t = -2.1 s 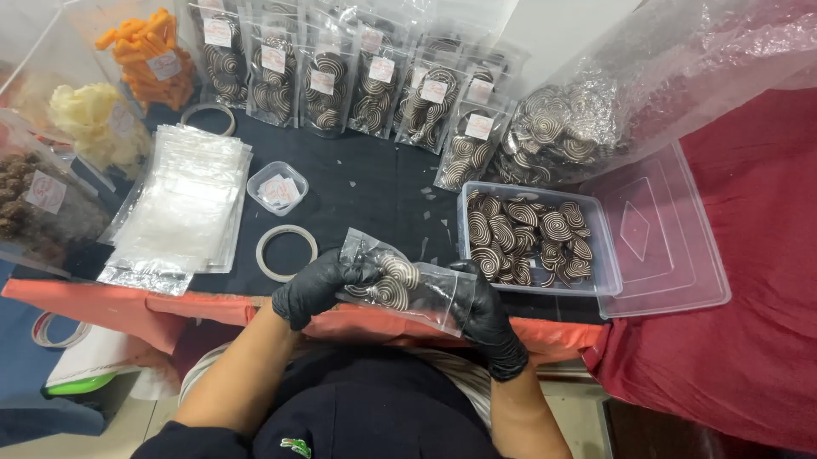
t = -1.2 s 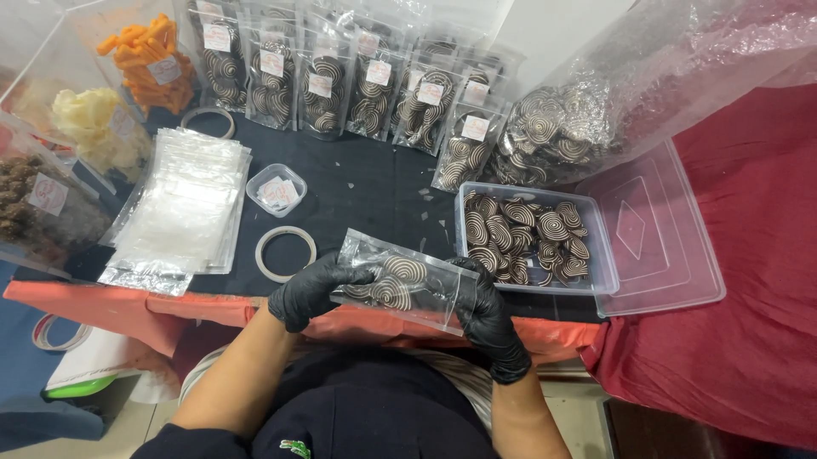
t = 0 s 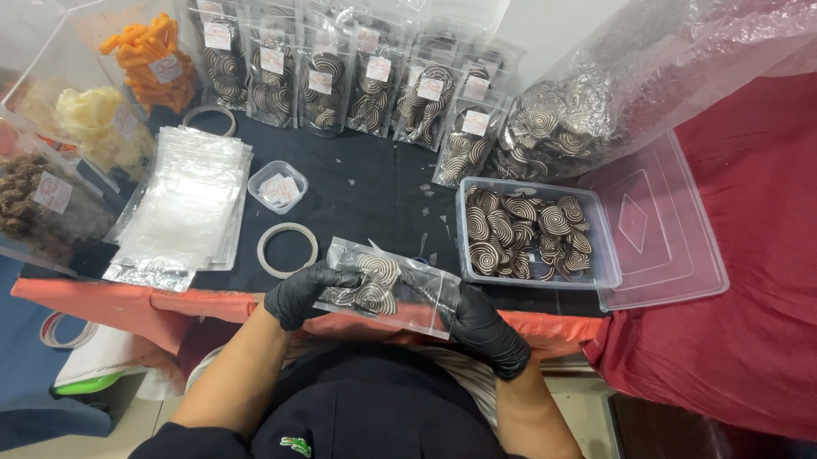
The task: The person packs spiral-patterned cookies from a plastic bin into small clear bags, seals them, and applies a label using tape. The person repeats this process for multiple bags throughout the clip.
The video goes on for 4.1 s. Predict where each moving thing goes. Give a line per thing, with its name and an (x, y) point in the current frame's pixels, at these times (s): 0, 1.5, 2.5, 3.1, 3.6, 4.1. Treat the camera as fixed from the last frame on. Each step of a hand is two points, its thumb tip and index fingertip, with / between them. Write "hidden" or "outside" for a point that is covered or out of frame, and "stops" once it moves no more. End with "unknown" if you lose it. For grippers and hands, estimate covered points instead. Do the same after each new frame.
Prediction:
clear zip bag of spiral cookies: (387, 287) (401, 251) (406, 267) (404, 260) stops
spiral cookie: hidden (556, 237) (429, 276) (429, 268) stops
spiral cookie: hidden hidden hidden hidden (546, 245) (506, 260)
left hand: (363, 279)/(370, 269) (375, 246)/(378, 244) (381, 260)/(383, 254) (382, 252)/(381, 247) stops
right hand: (425, 295)/(410, 284) (561, 245)/(580, 228) (454, 277)/(460, 247) (530, 241)/(536, 234) (538, 250)/(547, 236) (501, 265)/(511, 250)

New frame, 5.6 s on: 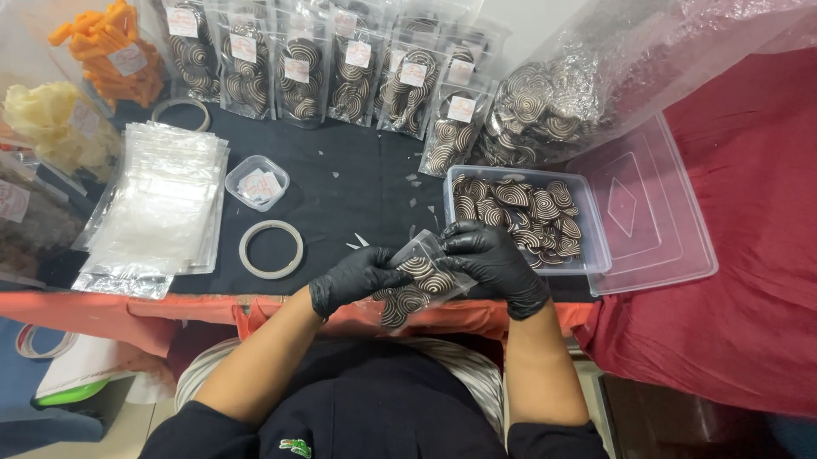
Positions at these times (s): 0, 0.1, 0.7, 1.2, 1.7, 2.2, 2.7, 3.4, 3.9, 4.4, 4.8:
clear zip bag of spiral cookies: (415, 282) (416, 283) (398, 317) (403, 320) (387, 261) (390, 254) (401, 270) (399, 295) (410, 319) stops
spiral cookie: hidden hidden hidden hidden hidden (572, 210) (511, 209) (434, 259) hidden hidden hidden
left hand: (411, 280)/(412, 275) (414, 281)/(415, 271) (410, 290)/(418, 295) (401, 347)/(406, 321) (390, 281)/(387, 251) (396, 275)/(394, 246) (405, 291)/(407, 265) (406, 305)/(407, 284) (416, 313)/(413, 298) (421, 320)/(415, 306) (429, 319)/(427, 306)
right hand: (436, 264)/(443, 254) (438, 257)/(448, 250) (414, 290)/(415, 282) (435, 297)/(427, 296) (531, 245)/(538, 226) (566, 222)/(575, 210) (507, 212)/(526, 194) (439, 274)/(440, 262) (420, 273)/(421, 263) (423, 285)/(418, 274) (431, 294)/(426, 284)

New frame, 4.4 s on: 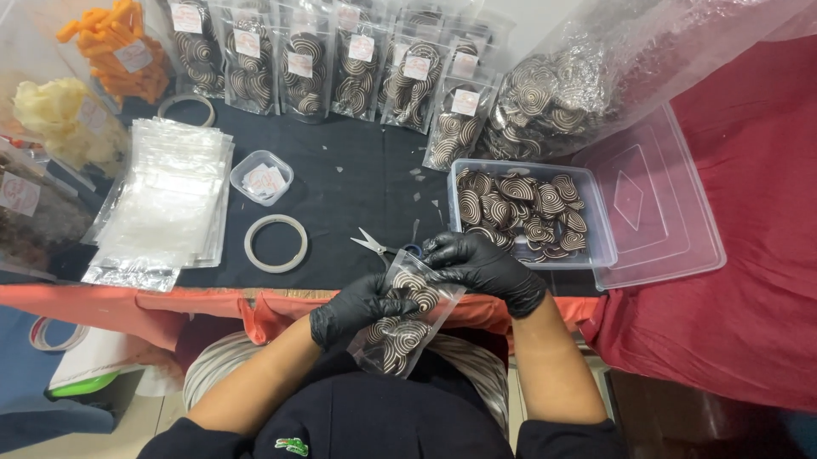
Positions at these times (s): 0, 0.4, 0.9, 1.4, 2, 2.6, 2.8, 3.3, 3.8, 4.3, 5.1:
clear zip bag of spiral cookies: (407, 315) (407, 316) (402, 313) (402, 320) (397, 311) (393, 315) (393, 316) (389, 313) (388, 248) (376, 228) (342, 156)
left hand: (423, 314)/(417, 300) (430, 312)/(429, 300) (425, 311)/(428, 301) (421, 313)/(420, 304) (415, 270)/(412, 254) (422, 266)/(417, 263) (411, 268)/(409, 261) (411, 267)/(410, 259) (388, 206)/(384, 204) (389, 191)/(384, 186) (359, 225)/(326, 182)
right hand: (424, 279)/(420, 268) (433, 288)/(428, 278) (433, 281)/(422, 270) (417, 295)/(412, 289) (418, 273)/(422, 257) (415, 274)/(422, 262) (412, 271)/(417, 249) (408, 270)/(411, 254) (417, 216)/(418, 210) (406, 199)/(409, 178) (405, 132)/(401, 123)

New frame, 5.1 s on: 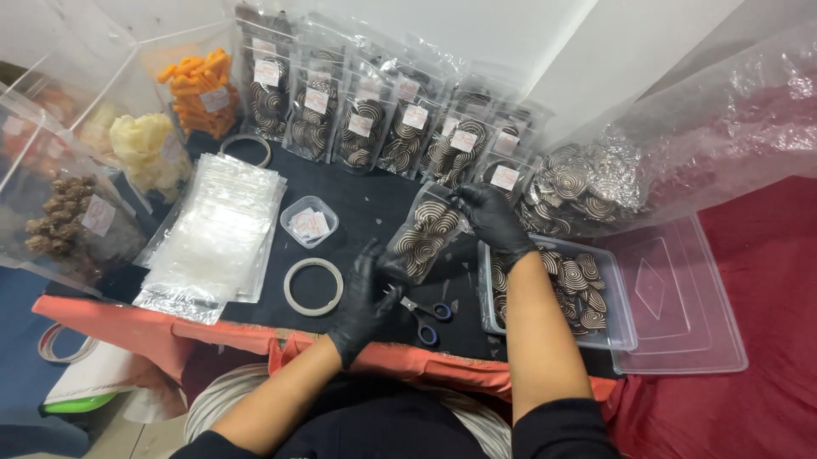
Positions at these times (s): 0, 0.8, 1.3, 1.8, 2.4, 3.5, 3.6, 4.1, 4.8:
small white paper label: hidden (314, 224) (373, 238) (373, 266) stops
roll of clear tape: (313, 286) (313, 286) (313, 286) (313, 286) (313, 286) (345, 293) (343, 288) hidden hidden
left hand: (402, 284)/(376, 239) (410, 310)/(406, 272) (409, 315)/(408, 291) (345, 317)/(349, 309) (406, 377)/(402, 363) (346, 324)/(341, 304) (343, 309)/(342, 293) (366, 261)/(358, 257) (372, 257)/(359, 254)
right hand: (452, 201)/(449, 193) (315, 232)/(311, 214) (377, 237)/(386, 218) (382, 261)/(380, 252) (383, 282)/(378, 273) (389, 275)/(389, 270) (388, 271)/(389, 268) (386, 264)/(392, 266) (348, 296)/(355, 270)

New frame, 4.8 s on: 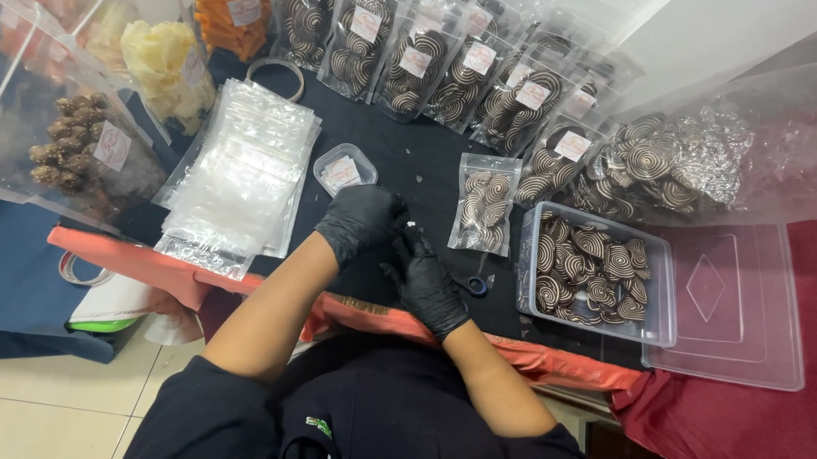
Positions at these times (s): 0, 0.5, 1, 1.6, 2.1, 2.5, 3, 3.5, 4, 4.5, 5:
clear zip bag of spiral cookies: (485, 204) (485, 204) (485, 204) (485, 204) (485, 204) (485, 204) (485, 204) (485, 204) (485, 204) (467, 205) (457, 256)
small white paper label: (410, 226) (410, 226) (410, 226) (410, 226) (408, 236) (406, 245) (407, 280) (412, 236) (489, 209) (477, 205) (461, 236)
small blue-handled scissors: (457, 275) (457, 275) (440, 283) (409, 270) (410, 274) (418, 292) (432, 331) (439, 292) (461, 325) stops
left hand: (412, 224)/(397, 218) (392, 240)/(375, 221) (389, 247)/(377, 230) (397, 240)/(382, 233) (357, 271)/(364, 252) (349, 273)/(352, 265) (399, 267)/(400, 272) (418, 244)/(408, 238) (432, 259)/(428, 238) (429, 235)/(407, 199) (476, 261)/(467, 236)
right hand: (380, 263)/(390, 235) (434, 284)/(432, 239) (430, 306)/(432, 269) (409, 254)/(389, 254) (406, 281)/(395, 280) (414, 299)/(406, 292) (425, 351)/(416, 322) (430, 301)/(435, 283) (502, 219)/(505, 222) (486, 215)/(491, 217) (480, 242)/(479, 237)

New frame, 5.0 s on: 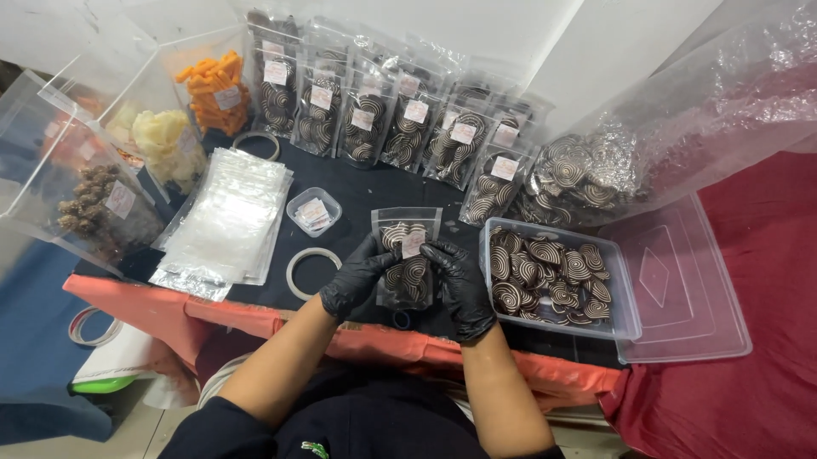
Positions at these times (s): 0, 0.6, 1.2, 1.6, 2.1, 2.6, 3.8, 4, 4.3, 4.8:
clear zip bag of spiral cookies: (406, 258) (411, 262) (412, 260) (417, 266) (415, 266) (409, 272) (262, 109) stops
small white paper label: (412, 244) (414, 244) (414, 245) (421, 250) (419, 250) (414, 255) (256, 81) stops
left hand: (415, 253)/(408, 236) (407, 245)/(405, 233) (408, 243)/(403, 227) (415, 245)/(411, 229) (404, 247)/(404, 233) (390, 253)/(393, 239) (373, 302)/(382, 266) (375, 292)/(381, 263) (373, 306)/(382, 262) (380, 299)/(378, 261)
right hand: (426, 245)/(426, 242) (417, 252)/(424, 251) (418, 246)/(445, 229) (431, 241)/(436, 239) (426, 247)/(432, 239) (438, 232)/(437, 219) (295, 79)/(293, 53) (277, 107)/(272, 99) (260, 191)/(263, 148) (263, 181)/(262, 175)

